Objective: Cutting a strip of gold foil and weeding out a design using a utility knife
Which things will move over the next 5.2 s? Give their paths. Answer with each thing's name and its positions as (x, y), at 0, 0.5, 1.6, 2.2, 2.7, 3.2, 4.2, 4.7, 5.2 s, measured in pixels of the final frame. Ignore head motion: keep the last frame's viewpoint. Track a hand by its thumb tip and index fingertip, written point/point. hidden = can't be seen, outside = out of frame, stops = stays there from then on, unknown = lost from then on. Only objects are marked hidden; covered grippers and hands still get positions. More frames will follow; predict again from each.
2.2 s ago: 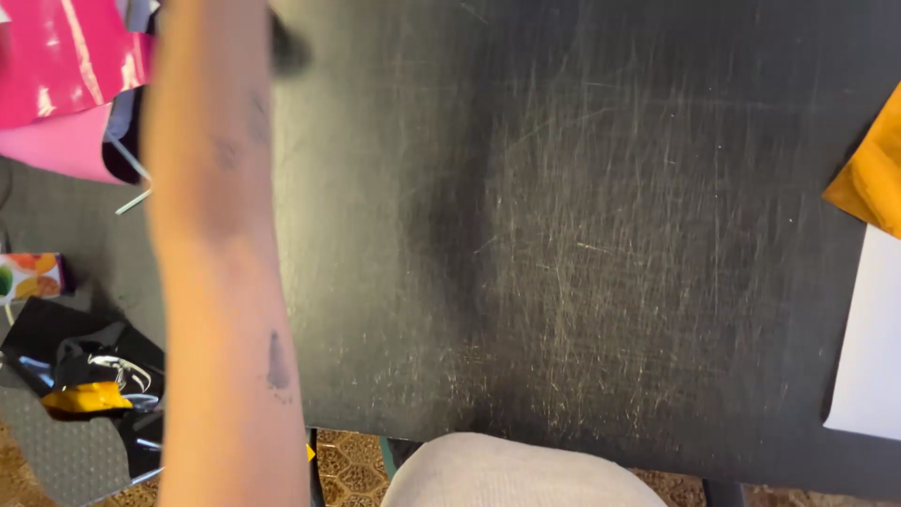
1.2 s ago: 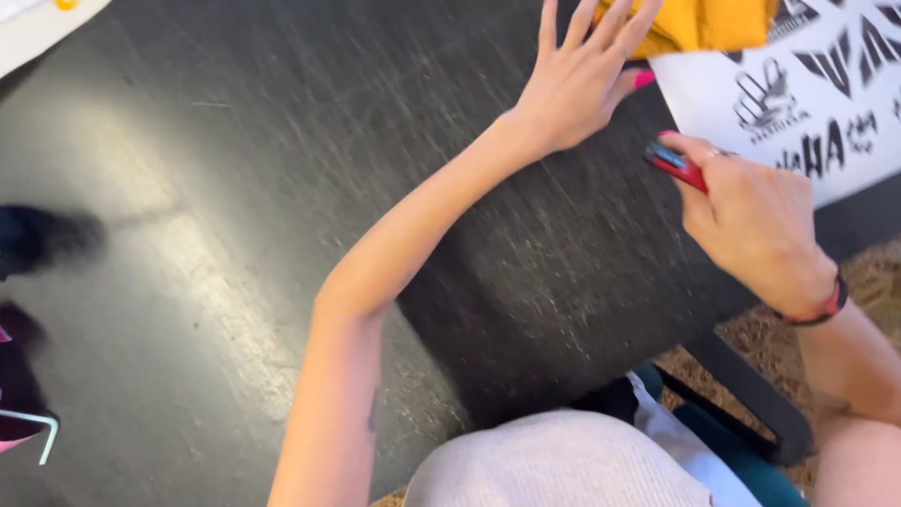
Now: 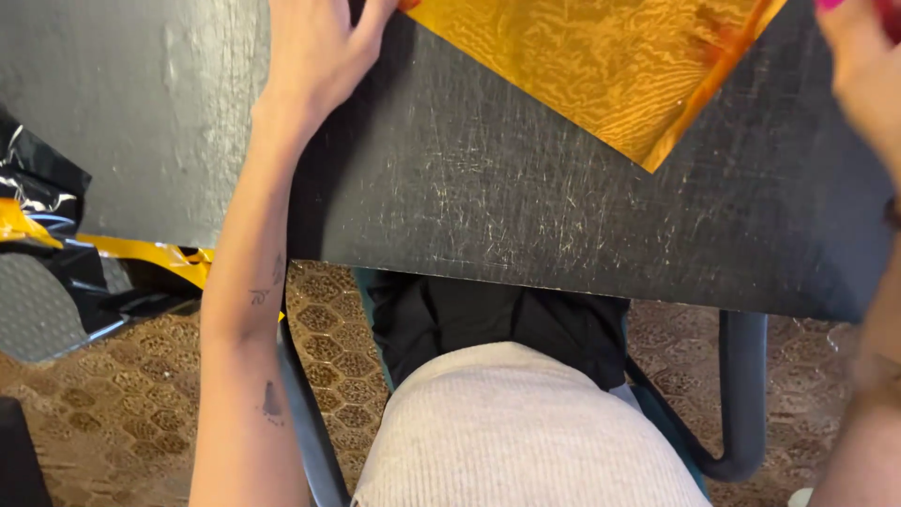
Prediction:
red utility knife: (890, 14) hidden outside outside outside hidden hidden hidden hidden
green-handled scissors: hidden hidden hidden hidden hidden outside outside outside (746, 128)

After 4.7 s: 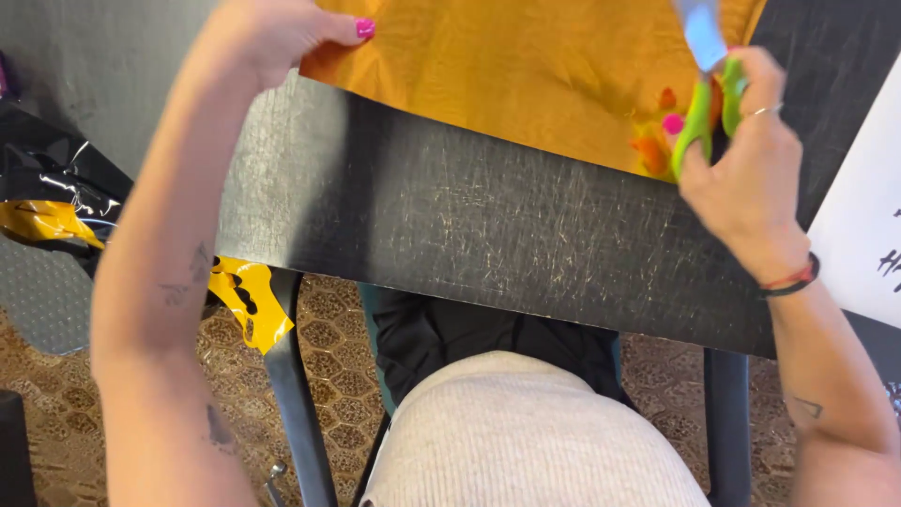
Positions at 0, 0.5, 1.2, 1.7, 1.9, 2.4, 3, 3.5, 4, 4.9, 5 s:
large gold foil sheet: (535, 63) (587, 4) outside (620, 23) (622, 30) (639, 25) outside outside outside outside outside
green-handled scissors: (711, 68) (644, 203) (677, 106) (683, 112) (689, 119) (692, 123) (630, 158) (672, 125) (679, 73) (636, 70) (632, 69)
left hand: (367, 33)/(347, 21) (330, 6)/outside (339, 16)/outside (373, 38)/(352, 15) (381, 43)/(363, 18) (338, 16)/(358, 3) (439, 2)/outside (408, 17)/outside (417, 42)/(427, 4) (443, 81)/(460, 45) (441, 82)/(458, 44)
right hand: (686, 124)/(726, 65) (623, 261)/(600, 218) (618, 155)/(630, 135) (622, 130)/(647, 129) (628, 135)/(657, 119) (633, 125)/(654, 154) (618, 224)/(585, 183) (660, 206)/(624, 156) (665, 172)/(639, 117) (621, 157)/(610, 132) (618, 153)/(606, 123)

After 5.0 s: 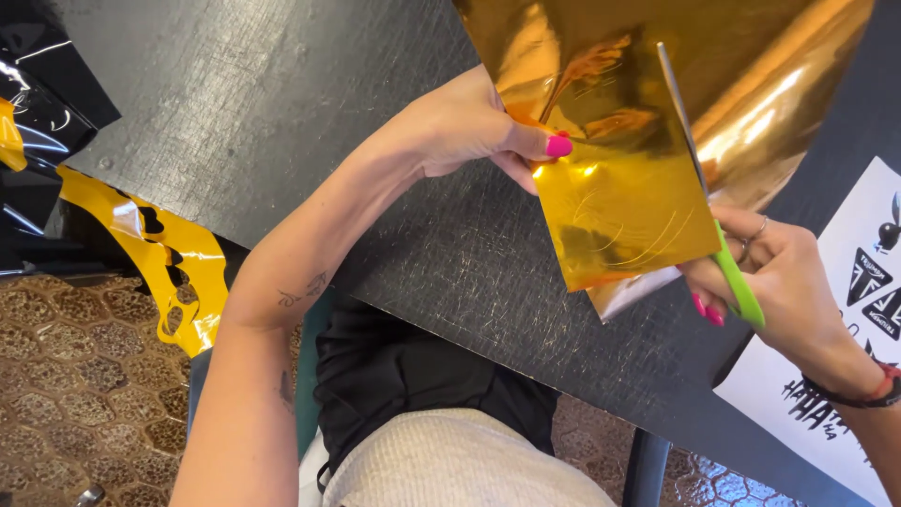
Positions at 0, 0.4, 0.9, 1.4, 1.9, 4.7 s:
large gold foil sheet: (662, 113) (655, 107) (633, 130) (630, 200) (643, 204) hidden
rectangular gold foil strip: hidden hidden hidden hidden (467, 70) (589, 169)
green-handled scissors: (707, 197) (696, 176) (681, 139) (644, 71) (758, 93) (766, 74)
left hand: (565, 152)/(580, 125) (572, 172)/(590, 149) (576, 192)/(596, 174) (576, 203)/(590, 185) (469, 105)/(464, 130) (496, 185)/(493, 111)
right hand: (677, 259)/(666, 230) (661, 232)/(652, 186) (639, 201)/(629, 157) (629, 138)/(597, 104) (750, 80)/(725, 73) unknown

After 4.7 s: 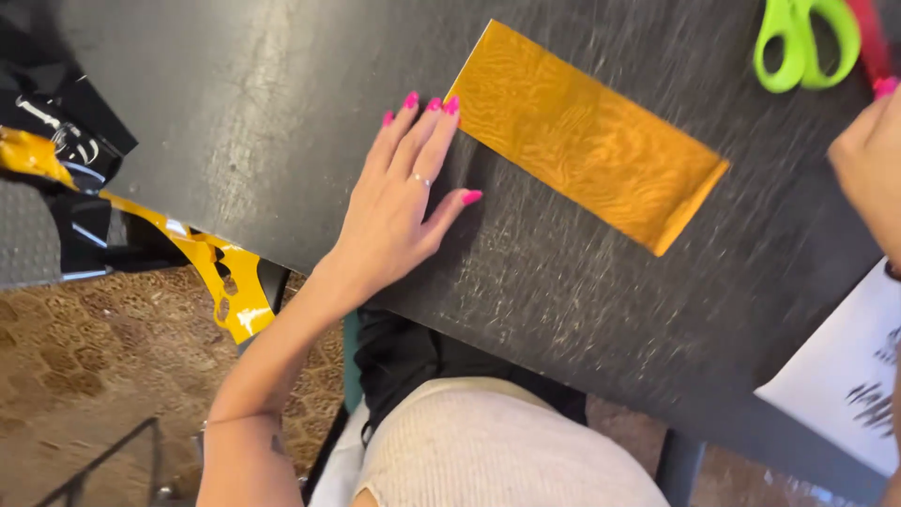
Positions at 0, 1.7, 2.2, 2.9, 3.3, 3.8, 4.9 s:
rectangular gold foil strip: (584, 137) (584, 137) (584, 137) (581, 159) (579, 160) (574, 166) (571, 166)
red utility knife: hidden hidden hidden (865, 218) (857, 218) (853, 226) (850, 229)
left hand: (471, 187)/(454, 109) (638, 334)/(645, 298) (614, 303)/(622, 275) (674, 231)/(718, 199) (676, 237)/(712, 202) (673, 236)/(712, 199) (666, 239)/(710, 203)

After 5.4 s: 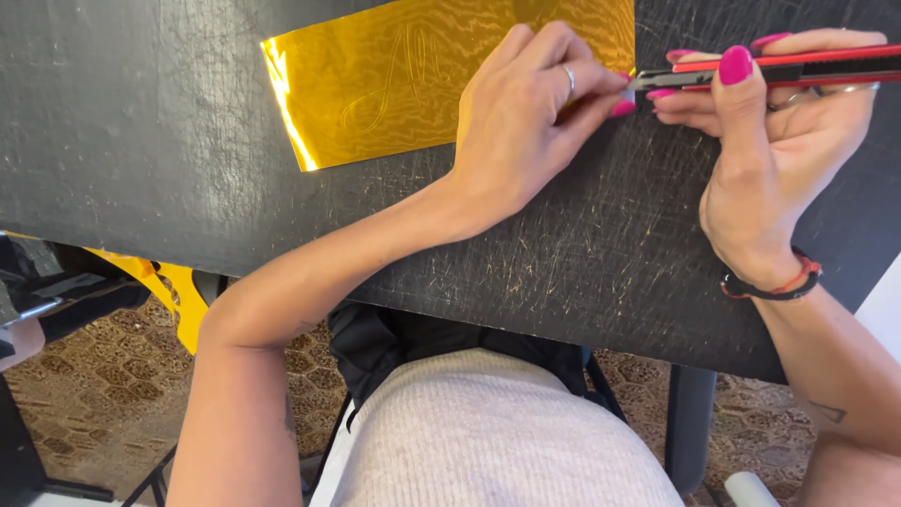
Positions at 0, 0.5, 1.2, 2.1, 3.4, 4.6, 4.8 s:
rectangular gold foil strip: (443, 70) (433, 63) (460, 50) (458, 52) (450, 42) stops
red utility knife: (795, 68) (645, 196) (662, 186) (662, 186) (663, 147) (684, 160) (678, 166)
left hand: (624, 96)/(619, 87) (592, 92)/(588, 106) (624, 118)/(603, 87) (599, 73)/(611, 56) (582, 112)/(604, 50) (603, 67)/(589, 64) (577, 56)/(606, 31)
right hand: (739, 44)/(775, 54) (647, 141)/(617, 120) (653, 139)/(629, 112) (662, 135)/(634, 115) (638, 102)/(629, 98) (645, 119)/(637, 98) (636, 127)/(626, 98)

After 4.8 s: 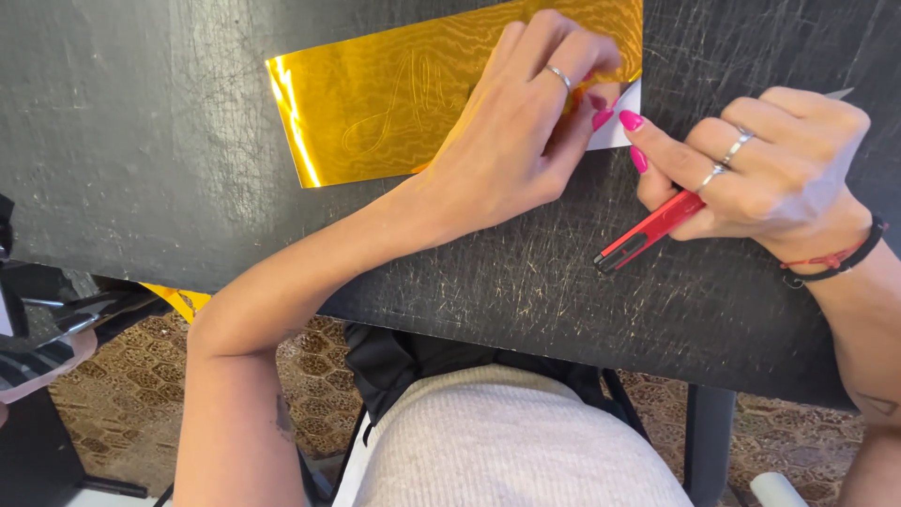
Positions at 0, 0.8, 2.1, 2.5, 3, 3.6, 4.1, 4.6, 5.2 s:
rectangular gold foil strip: (453, 87) (457, 91) (478, 86) (484, 85) (478, 82) stops
red utility knife: (687, 203) (682, 210) (689, 210) (688, 213) (682, 213) (681, 213) (677, 216) (681, 217) (704, 209)
left hand: (580, 100)/(608, 79) (577, 115)/(613, 91) (609, 123)/(609, 123) (611, 122)/(615, 123) (613, 129)/(606, 127) (603, 119)/(591, 121) (604, 122)/(590, 118) (597, 115)/(582, 116) (599, 123)/(599, 108)
right hand: (643, 165)/(633, 132) (653, 156)/(630, 129) (645, 160)/(641, 130) (639, 167)/(636, 128) (628, 171)/(632, 132) (627, 169)/(634, 134) (629, 167)/(625, 142) (633, 168)/(625, 142) (661, 172)/(652, 139)

